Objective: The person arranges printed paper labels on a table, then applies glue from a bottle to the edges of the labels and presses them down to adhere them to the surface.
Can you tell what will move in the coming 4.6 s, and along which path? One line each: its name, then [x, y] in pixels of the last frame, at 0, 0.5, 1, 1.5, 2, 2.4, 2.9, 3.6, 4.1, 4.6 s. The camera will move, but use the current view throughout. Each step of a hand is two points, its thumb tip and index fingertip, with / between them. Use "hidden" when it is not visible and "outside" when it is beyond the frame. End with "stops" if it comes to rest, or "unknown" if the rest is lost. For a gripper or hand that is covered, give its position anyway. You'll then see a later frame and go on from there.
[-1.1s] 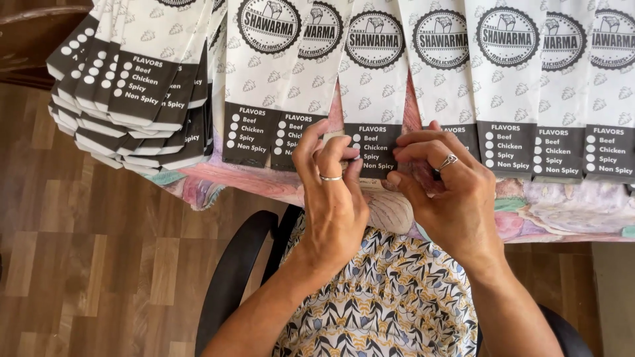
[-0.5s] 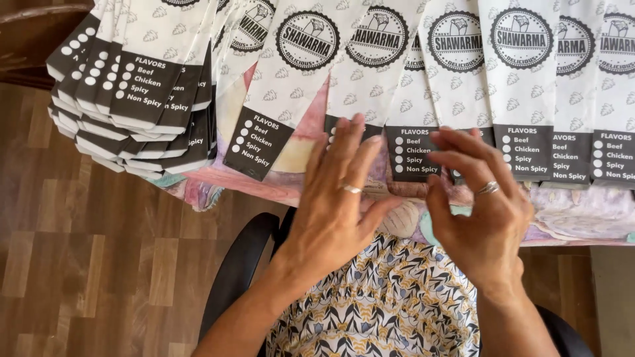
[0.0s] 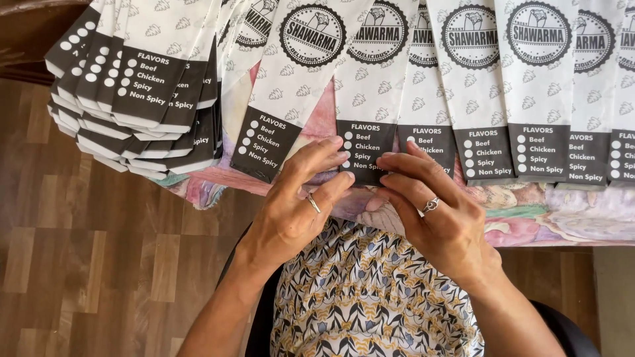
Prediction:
shawarma printed paper bag: [294, 84] [294, 84] [294, 84] [294, 84] [337, 75] [339, 83] [321, 89] [326, 89] [342, 69] [379, 71]
shawarma printed paper bag: [372, 87] [370, 86] [369, 85] [369, 79] [406, 75] [404, 63] stops
left hand: [349, 186]/[351, 171] [349, 169]/[340, 172] [328, 164]/[338, 149] [325, 158]/[333, 141] [382, 171]/[345, 118] [313, 182]/[313, 155] [304, 182]/[303, 177] [298, 164]/[302, 151] [312, 157]/[290, 146] [332, 160]/[313, 146]
right hand: [381, 191]/[382, 180] [384, 170]/[383, 175] [375, 171]/[380, 157] [378, 170]/[382, 156] [412, 172]/[414, 149] [343, 187]/[339, 167] [348, 182]/[340, 179] [342, 166]/[342, 156] [339, 169]/[345, 151] [387, 181]/[387, 127]

